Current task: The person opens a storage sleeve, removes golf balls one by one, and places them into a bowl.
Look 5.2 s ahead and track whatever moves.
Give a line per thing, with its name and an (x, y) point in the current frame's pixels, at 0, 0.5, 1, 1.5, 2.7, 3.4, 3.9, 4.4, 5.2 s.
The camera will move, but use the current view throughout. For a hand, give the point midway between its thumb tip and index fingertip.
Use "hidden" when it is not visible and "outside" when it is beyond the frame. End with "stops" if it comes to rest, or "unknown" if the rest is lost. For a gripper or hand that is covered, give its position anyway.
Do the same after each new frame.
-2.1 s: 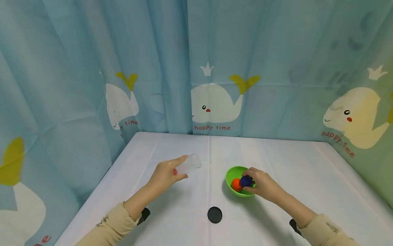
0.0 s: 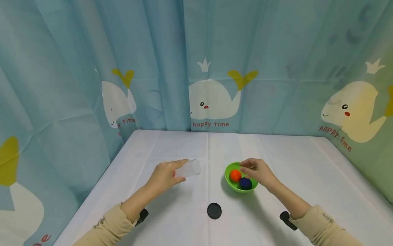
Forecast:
clear plastic storage sleeve: (182, 170) (184, 170) (184, 169) (188, 168) (198, 164) (198, 162) (195, 162) stops
orange golf ball: (173, 174) hidden hidden hidden hidden (216, 170) (219, 171) (221, 168) (222, 171)
left hand: (187, 171) (189, 169) (191, 169) (196, 169) (206, 167) (206, 165) (203, 164) (202, 165) (199, 165)
right hand: (240, 169) (238, 166) (235, 165) (230, 167) (219, 170) (220, 167) (221, 170) (222, 167) (223, 169)

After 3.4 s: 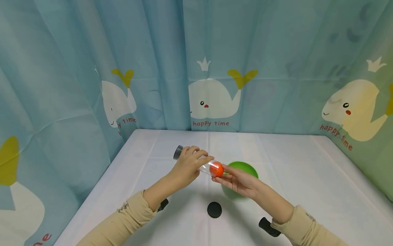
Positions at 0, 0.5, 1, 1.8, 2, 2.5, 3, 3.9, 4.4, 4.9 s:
clear plastic storage sleeve: (198, 161) (195, 161) (192, 164) (193, 164) (193, 164) (191, 165) (190, 167) (188, 160) stops
orange golf ball: (216, 169) (219, 171) (221, 167) (222, 170) (223, 171) (228, 171) (232, 173) (239, 168) (241, 167) (245, 168)
left hand: (206, 165) (203, 164) (202, 164) (199, 164) (198, 164) (194, 164) (193, 167) (190, 160) stops
right hand: (220, 167) (221, 169) (222, 166) (223, 169) (223, 170) (227, 171) (230, 175) (237, 170) (240, 170) (243, 171)

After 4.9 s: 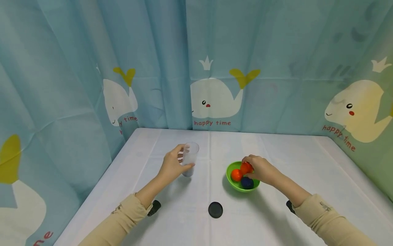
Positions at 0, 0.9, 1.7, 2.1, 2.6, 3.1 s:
left hand: (191, 157) (192, 162) stops

